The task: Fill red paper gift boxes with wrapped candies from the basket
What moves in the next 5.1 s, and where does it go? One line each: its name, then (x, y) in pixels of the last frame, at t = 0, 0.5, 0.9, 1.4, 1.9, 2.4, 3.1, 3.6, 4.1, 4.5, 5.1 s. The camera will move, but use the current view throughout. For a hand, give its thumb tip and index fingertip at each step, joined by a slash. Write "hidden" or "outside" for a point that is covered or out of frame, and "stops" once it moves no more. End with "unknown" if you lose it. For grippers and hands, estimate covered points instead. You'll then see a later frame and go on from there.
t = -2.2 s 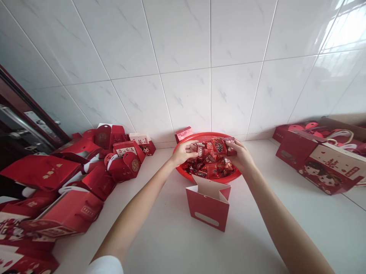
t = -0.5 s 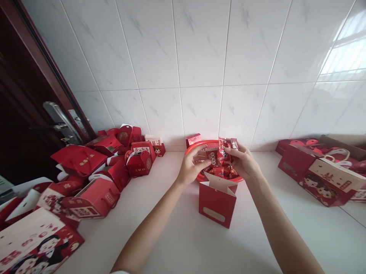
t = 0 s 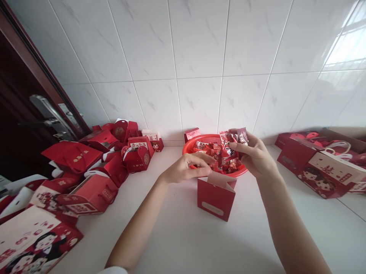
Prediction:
handful of red wrapped candies: (233, 142) (217, 158) (224, 152) (216, 166) (217, 165) (219, 157) (218, 163) (220, 158) (215, 168) hidden hidden
left hand: (212, 171)/(212, 175) (214, 176)/(215, 174) (212, 176)/(212, 171) (212, 179)/(212, 172) (213, 180)/(212, 172) (212, 179)/(213, 169) (212, 177)/(214, 170) (213, 176)/(212, 169) (212, 178)/(214, 170) (212, 171)/(212, 170) (213, 169)/(215, 166)
right hand: (228, 144)/(230, 134) (211, 159)/(217, 153) (218, 159)/(222, 147) (218, 173)/(206, 164) (216, 166)/(206, 159) (211, 163)/(211, 159) (217, 165)/(209, 162) (219, 155)/(224, 158) (211, 167)/(210, 172) (219, 154)/(218, 154) (228, 176)/(228, 164)

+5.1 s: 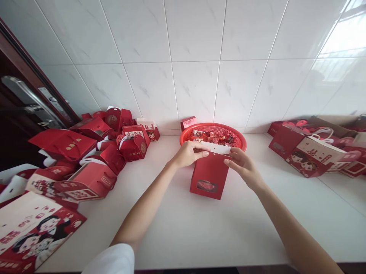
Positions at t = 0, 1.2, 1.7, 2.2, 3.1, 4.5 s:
red gift box with oval window: (210, 174) (222, 180) (224, 181) (224, 183) (226, 183) (346, 179)
left hand: (210, 154)/(212, 151) (215, 158)/(216, 155) (210, 164)/(216, 162) (214, 165)/(214, 157) (212, 161)/(204, 171) (219, 182)/(222, 179)
right hand: (224, 159)/(224, 149) (234, 159)/(231, 154) (236, 160)/(228, 159) (231, 162)/(227, 158) (233, 163)/(228, 164) outside

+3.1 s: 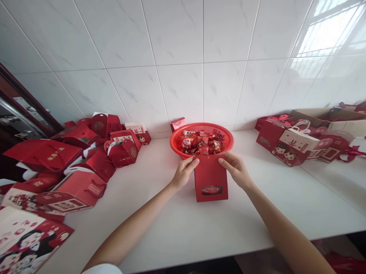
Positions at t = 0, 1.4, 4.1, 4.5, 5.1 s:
red gift box with oval window: (210, 178) (321, 165) hidden hidden (290, 151)
red gift box with gold characters: (178, 124) (178, 124) (166, 135) (163, 156) (191, 183)
left hand: (201, 160)/(194, 170) (210, 180)/(213, 176) (168, 125)/(171, 125) (159, 133)/(161, 140) (203, 157)/(208, 155)
right hand: (220, 159)/(216, 161) (347, 155)/(347, 158) unknown

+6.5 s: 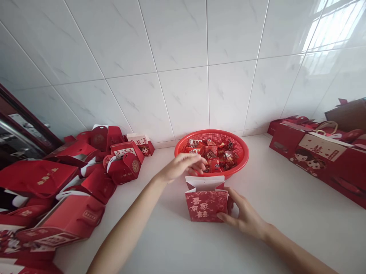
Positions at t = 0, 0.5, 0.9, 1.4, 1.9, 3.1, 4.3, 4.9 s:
handful of red and dark wrapped candies: hidden hidden hidden hidden hidden (216, 147) (230, 145) (229, 146)
left hand: (203, 157)/(205, 166) (208, 173)/(203, 165) (208, 175)/(207, 169) (208, 174)/(210, 170) (212, 166)/(212, 170) (214, 149)/(213, 140) (191, 151)/(197, 149) (201, 157)/(202, 148)
right hand: (218, 215)/(216, 195) (227, 220)/(219, 187) (226, 220)/(220, 186) (224, 216)/(220, 186) (225, 217)/(219, 187) (211, 151)/(215, 147) (223, 140)/(228, 137) (222, 139)/(227, 140)

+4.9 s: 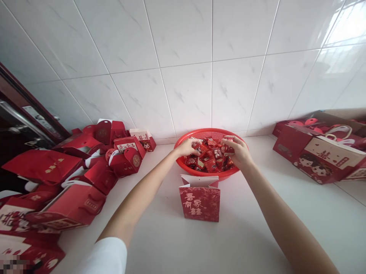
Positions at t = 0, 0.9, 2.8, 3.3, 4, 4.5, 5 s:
red gift box with gold characters: (200, 200) (200, 200) (200, 200) (200, 200) (202, 201) (210, 202) (210, 201)
handful of red and dark wrapped candies: (228, 146) (231, 144) (223, 144) (229, 141) (221, 143) (214, 169) (207, 178)
left hand: (200, 156)/(202, 147) (207, 157)/(219, 156) unknown
right hand: (221, 139)/(226, 140) (229, 133)/(231, 137) (222, 137)/(223, 138) (230, 134)/(232, 135) (223, 135)/(225, 137) (212, 164)/(213, 172) (213, 173)/(200, 178)

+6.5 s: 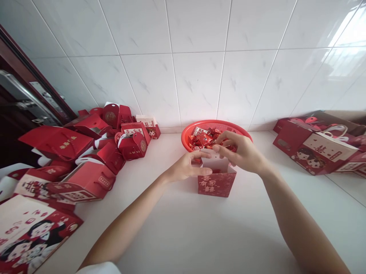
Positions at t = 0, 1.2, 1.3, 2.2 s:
left hand: (213, 172)/(214, 160) (212, 160)/(213, 159) (212, 164)/(214, 160) (209, 166)/(206, 165)
right hand: (213, 148)/(217, 150) (224, 165)/(224, 143) (223, 166)/(223, 151) (229, 161)/(225, 164)

